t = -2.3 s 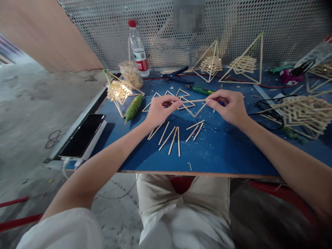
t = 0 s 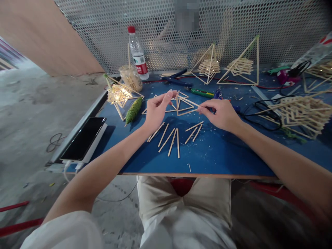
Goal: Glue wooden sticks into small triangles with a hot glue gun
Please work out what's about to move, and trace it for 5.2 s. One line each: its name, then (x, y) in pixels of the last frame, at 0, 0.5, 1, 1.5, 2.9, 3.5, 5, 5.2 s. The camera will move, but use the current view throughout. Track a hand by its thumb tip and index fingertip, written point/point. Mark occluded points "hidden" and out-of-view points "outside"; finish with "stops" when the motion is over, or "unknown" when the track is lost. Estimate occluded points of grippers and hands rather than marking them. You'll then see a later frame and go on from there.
large wooden stick triangle: (185, 107) (188, 107) (195, 108) (195, 108) (193, 110) (190, 108) (195, 120) (195, 120)
left hand: (174, 91)/(178, 94) (180, 101)/(178, 103) (184, 108)/(183, 108) (183, 109)/(183, 111) (181, 106)/(181, 111) (180, 102)/(180, 103) (191, 114)/(188, 114) (191, 114)/(188, 114)
right hand: (196, 109)/(196, 113) (199, 103)/(199, 107) (203, 99)/(200, 102) (203, 99)/(203, 102) (201, 102)/(204, 107) (203, 106)/(204, 108) (194, 113)/(195, 118) (194, 113)/(195, 118)

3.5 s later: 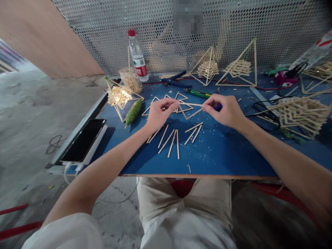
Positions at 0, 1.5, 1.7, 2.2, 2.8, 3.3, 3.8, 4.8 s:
large wooden stick triangle: (189, 109) (195, 121) (195, 121) (194, 116) (188, 107) (188, 108) (188, 109) (194, 101)
left hand: (180, 103)/(180, 104) (190, 115)/(187, 115) (190, 115)/(188, 115) (190, 111)/(188, 111) (178, 101)/(178, 102) (179, 102)/(179, 104) (179, 103)/(179, 104) (181, 114)/(181, 114)
right hand: (202, 107)/(204, 109) (194, 114)/(195, 119) (194, 114)/(195, 119) (195, 110)/(194, 113) (203, 102)/(201, 104) (202, 104)/(202, 109) (201, 104)/(201, 109) (207, 95)/(208, 100)

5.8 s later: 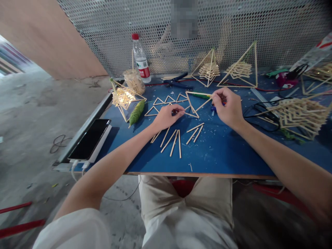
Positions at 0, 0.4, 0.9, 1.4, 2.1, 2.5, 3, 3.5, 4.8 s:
large wooden stick triangle: (198, 100) (196, 109) (193, 110) (194, 109) (194, 109) (194, 108) (193, 110) stops
smaller wooden stick triangle: (190, 113) (186, 110) (190, 107) (193, 106) (194, 110) (193, 109) (192, 111) stops
left hand: (184, 112)/(184, 113) (180, 107)/(179, 110) (180, 106)/(181, 105) (183, 107)/(185, 105) stops
right hand: (212, 94)/(213, 99) (206, 102)/(206, 105) (204, 105)/(205, 106) (204, 103)/(203, 104) (204, 102)/(202, 104) (204, 102)/(202, 103) (203, 102)/(202, 106) (203, 103)/(203, 108) (201, 105)/(200, 106)

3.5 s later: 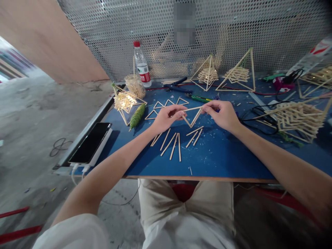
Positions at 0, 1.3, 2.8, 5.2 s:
large wooden stick triangle: (191, 115) (192, 115) (196, 108) (179, 110)
left hand: (186, 113)/(187, 110) (184, 116)/(186, 110) (189, 127)/(191, 119) (168, 134)/(153, 134)
right hand: (202, 107)/(202, 111) (200, 109)/(200, 110) (207, 102)/(206, 104) (208, 113)/(223, 101)

